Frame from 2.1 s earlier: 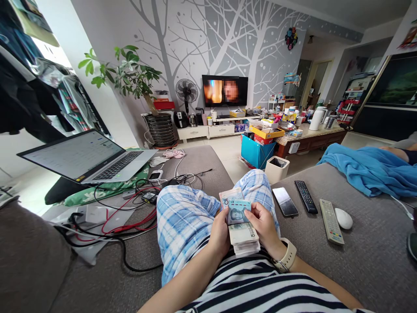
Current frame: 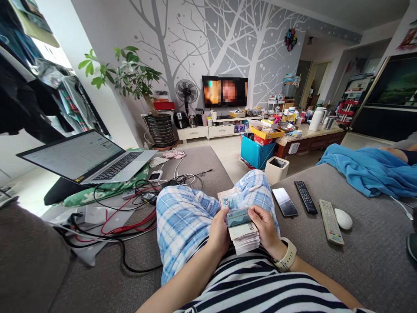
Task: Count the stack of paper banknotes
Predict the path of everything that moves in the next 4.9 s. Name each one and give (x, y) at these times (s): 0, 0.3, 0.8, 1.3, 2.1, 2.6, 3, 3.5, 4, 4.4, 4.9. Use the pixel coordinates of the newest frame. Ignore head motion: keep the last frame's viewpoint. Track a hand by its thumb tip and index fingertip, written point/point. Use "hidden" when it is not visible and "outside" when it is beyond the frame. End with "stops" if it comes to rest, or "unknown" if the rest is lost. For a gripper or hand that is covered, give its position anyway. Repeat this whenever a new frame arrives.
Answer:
stack of paper banknotes: (240, 221) (240, 222) (239, 222) (239, 222) (240, 222) (244, 221) (243, 223) (242, 218) (248, 216) (243, 223) (243, 221)
left hand: (231, 207)/(234, 207) (231, 208)/(232, 208) (232, 209)/(233, 208) (235, 211)/(235, 206) (231, 208)/(235, 205) (234, 210)/(239, 209) (234, 209)/(239, 208) (233, 204)/(237, 203) (239, 201)/(242, 202) (237, 211)/(239, 209) (240, 212)/(238, 206)
right hand: (249, 210)/(250, 222) (249, 210)/(250, 221) (245, 211)/(247, 221) (245, 211)/(250, 206) (246, 207)/(250, 215) (250, 206)/(253, 214) (249, 207)/(254, 216) (249, 201)/(254, 209) (260, 204)/(263, 212) (255, 207)/(255, 213) (254, 204)/(256, 205)

